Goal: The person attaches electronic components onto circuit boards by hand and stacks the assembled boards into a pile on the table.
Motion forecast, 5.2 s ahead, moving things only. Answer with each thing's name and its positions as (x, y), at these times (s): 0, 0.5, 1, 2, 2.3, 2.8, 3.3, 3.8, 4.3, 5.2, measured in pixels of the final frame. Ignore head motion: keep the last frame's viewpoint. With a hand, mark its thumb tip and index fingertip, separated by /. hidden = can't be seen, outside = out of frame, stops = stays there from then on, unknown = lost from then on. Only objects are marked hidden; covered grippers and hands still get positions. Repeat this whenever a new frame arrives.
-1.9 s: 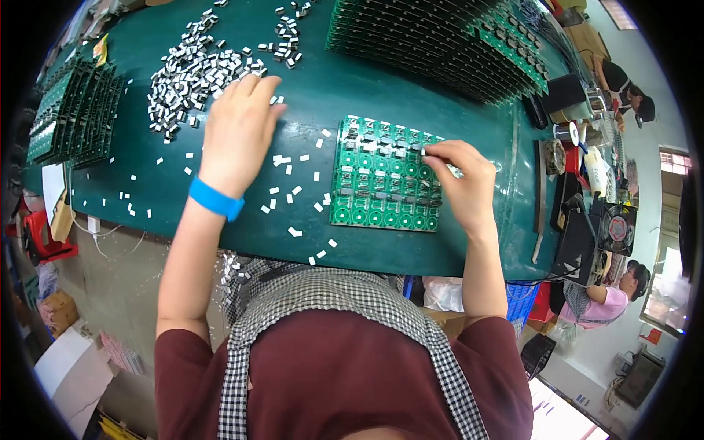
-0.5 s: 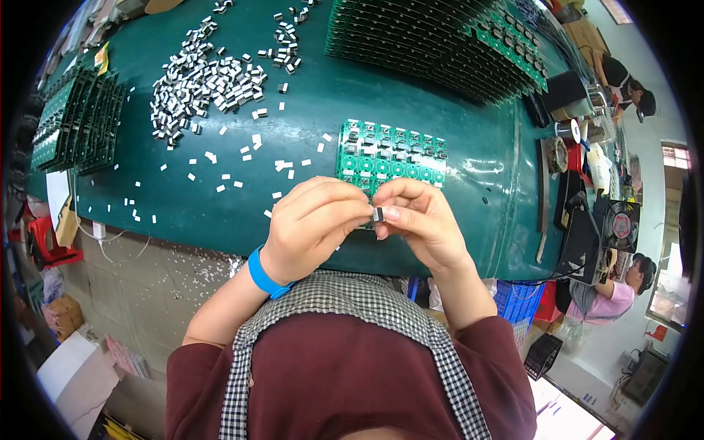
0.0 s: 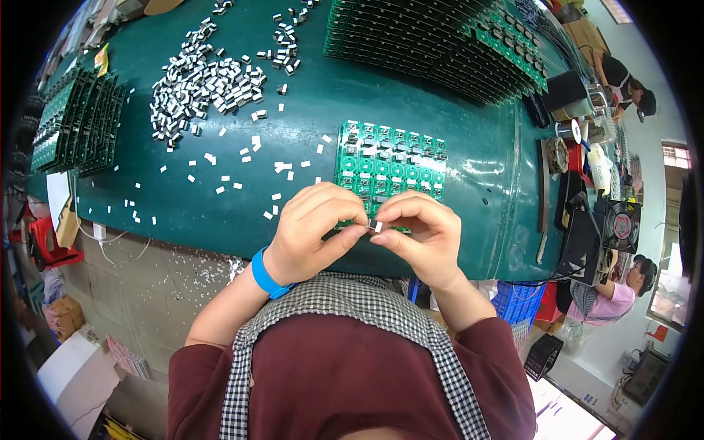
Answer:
small black and white component: (375, 225) (375, 226) (383, 217) (428, 160) stops
small black and white component: hidden hidden hidden (319, 130) (345, 180) (377, 213) (380, 232) (382, 226) (387, 219) (440, 164)
left hand: (360, 228)/(360, 220) (363, 230)/(361, 219) (366, 219)/(369, 211) (310, 138)/(320, 119) (342, 190)/(345, 170) (363, 218)/(365, 204) (367, 228)/(372, 214) (367, 227)/(367, 217) (366, 223)/(371, 213) (264, 115)/(262, 103)
right hand: (375, 234)/(378, 214) (375, 232)/(378, 219) (385, 221)/(393, 211) (435, 166)/(433, 159) (434, 169)/(432, 163) (375, 223)/(381, 207) (376, 236)/(384, 223) (382, 230)/(385, 218) (389, 224)/(395, 213) (448, 170)/(446, 162)

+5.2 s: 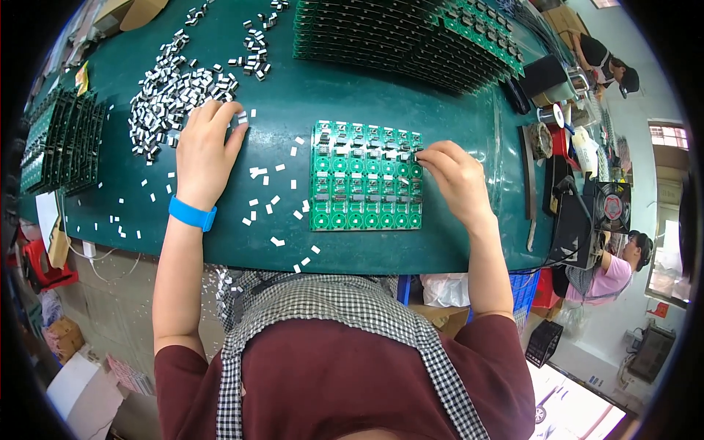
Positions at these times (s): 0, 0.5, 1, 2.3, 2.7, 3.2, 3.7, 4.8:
small black and white component: (241, 119) (236, 134) (314, 224) (328, 247) (333, 238) (344, 204) (326, 199) hidden
small black and white component: hidden (252, 120) (252, 120) (252, 120) (252, 120) (262, 124) (260, 150) (323, 230)
left hand: (237, 123)/(234, 111) (233, 136)/(235, 126) (312, 225)/(304, 213) (324, 247)/(313, 241) (321, 242)/(326, 227) (271, 143)/(271, 130) (263, 150)/(267, 140) (316, 232)/(317, 218)
right hand: (427, 163)/(424, 155) (425, 163)/(427, 154) (317, 232)/(317, 209) (322, 255)/(327, 236) (334, 242)/(339, 230) (354, 208)/(353, 198) (339, 209)/(335, 202) (335, 229)/(334, 211)

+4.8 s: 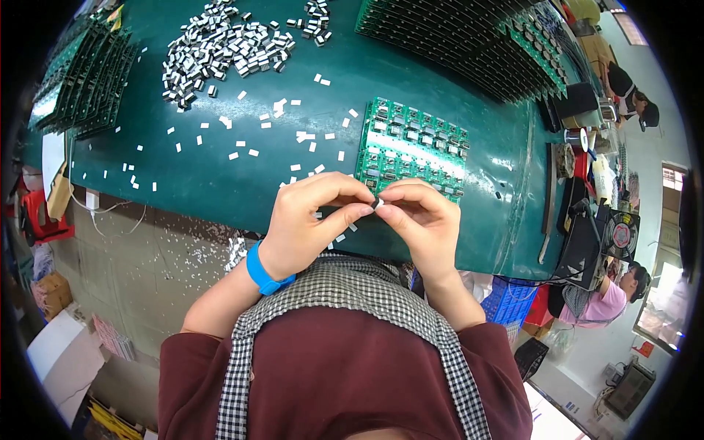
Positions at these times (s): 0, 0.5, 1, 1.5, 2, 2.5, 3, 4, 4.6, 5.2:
small black and white component: (376, 205) (381, 226) (387, 218) (412, 182) (388, 183) stops
small black and white component: hidden hidden hidden hidden (284, 45) (354, 161) (381, 209) (393, 226) (404, 191) (402, 190)
left hand: (361, 208)/(366, 193) (368, 224)/(366, 214) (371, 220)/(382, 204) (339, 145)/(339, 136) (280, 66)/(287, 55) (345, 169)/(355, 135) (372, 218)/(373, 147) (376, 227)/(387, 212) (292, 70)/(300, 55) (280, 64)/(286, 48)
right hand: (381, 207)/(383, 189) (375, 233)/(381, 211) (384, 222)/(394, 209) (411, 194)/(413, 181) (395, 192)/(394, 183) (393, 199)/(394, 184) (384, 217)/(389, 189) (389, 230)/(395, 220) (412, 197)/(411, 188) (407, 199)/(407, 188)

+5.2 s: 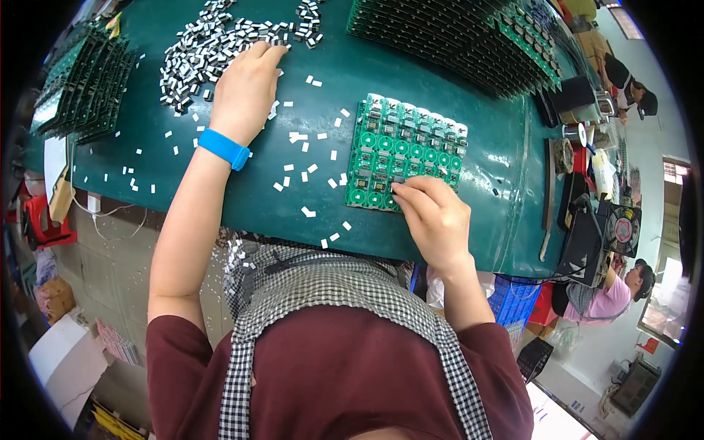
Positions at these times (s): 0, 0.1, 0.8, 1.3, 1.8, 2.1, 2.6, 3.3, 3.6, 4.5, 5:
small black and white component: hidden (278, 66) (385, 207) (384, 214) (382, 216) (385, 218) (385, 215) (393, 210) (387, 210) (384, 223) (384, 216)
left hand: (273, 67)/(278, 52) (275, 71)/(279, 60) (371, 210)/(380, 180) (368, 221)/(372, 211) (371, 220)/(379, 201) (371, 221)/(378, 204) (373, 218)/(378, 200) (381, 216)/(385, 199) (373, 212)/(376, 203) (372, 222)/(372, 213) (369, 217)/(381, 202)
right hand: (402, 197)/(401, 185) (407, 195)/(408, 181) (386, 215)/(392, 201) (395, 214)/(386, 201) (381, 226)/(389, 206) (383, 224)/(390, 205) (380, 223)/(390, 206) (396, 220)/(395, 204) (397, 214)/(380, 202) (377, 228)/(388, 215) (382, 220)/(390, 208)

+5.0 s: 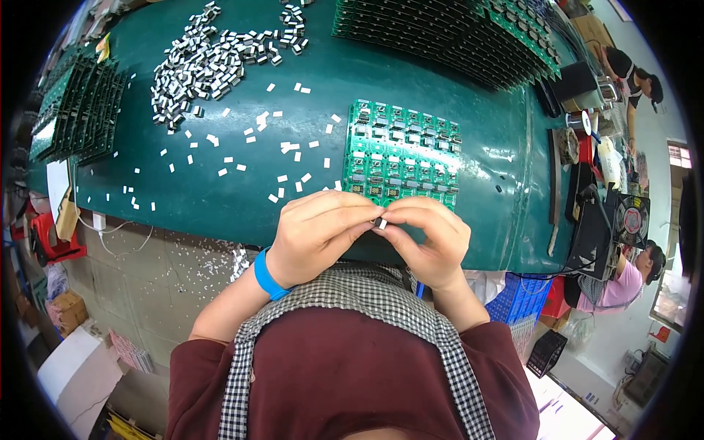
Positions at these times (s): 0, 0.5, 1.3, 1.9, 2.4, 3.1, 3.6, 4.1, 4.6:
small black and white component: (381, 223) (385, 219) (387, 223) (409, 190) stops
small black and white component: hidden hidden hidden hidden (208, 102) (369, 195) (387, 221) (383, 232) (385, 257)
left hand: (366, 225)/(376, 210) (372, 222)/(373, 212) (366, 226)/(372, 215) (210, 101)/(207, 92) (207, 104)/(209, 95) (354, 200)/(368, 170) (368, 226)/(377, 206) (366, 232)/(369, 222) (364, 249)/(372, 244)
right hand: (380, 226)/(386, 215) (385, 224)/(392, 212) (382, 230)/(390, 216) (417, 195)/(418, 185) (417, 197)/(418, 189) (420, 202)/(418, 190) (384, 229)/(396, 198) (380, 233)/(391, 217) (379, 252)/(388, 242)

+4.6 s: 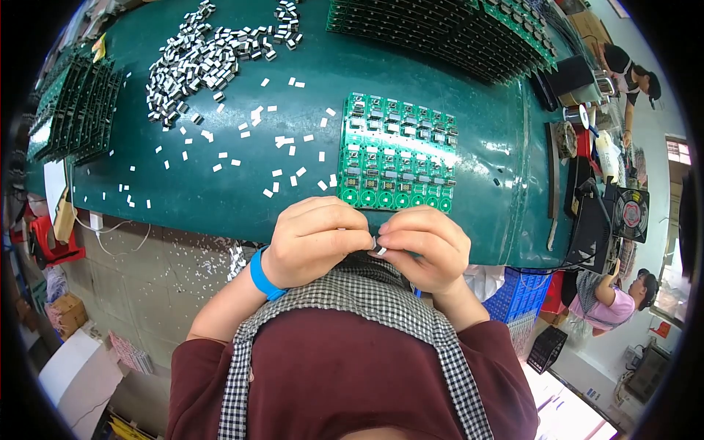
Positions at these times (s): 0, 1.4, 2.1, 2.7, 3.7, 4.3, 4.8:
small black and white component: (380, 250) (424, 193) stops
small black and white component: hidden (198, 118) (198, 117) (291, 162) (368, 222) (372, 231) (384, 221)
left hand: (359, 243)/(367, 237) (197, 120)/(199, 107) (196, 118)/(199, 108) (274, 169)/(275, 151) (358, 224)/(357, 218) (363, 228)/(367, 211) (372, 227)/(368, 221)
right hand: (374, 245)/(383, 235) (428, 199)/(430, 191) (426, 194)/(426, 184) (422, 202)/(423, 185) (375, 224)/(370, 210) (367, 234)/(373, 218) (385, 225)/(393, 215)

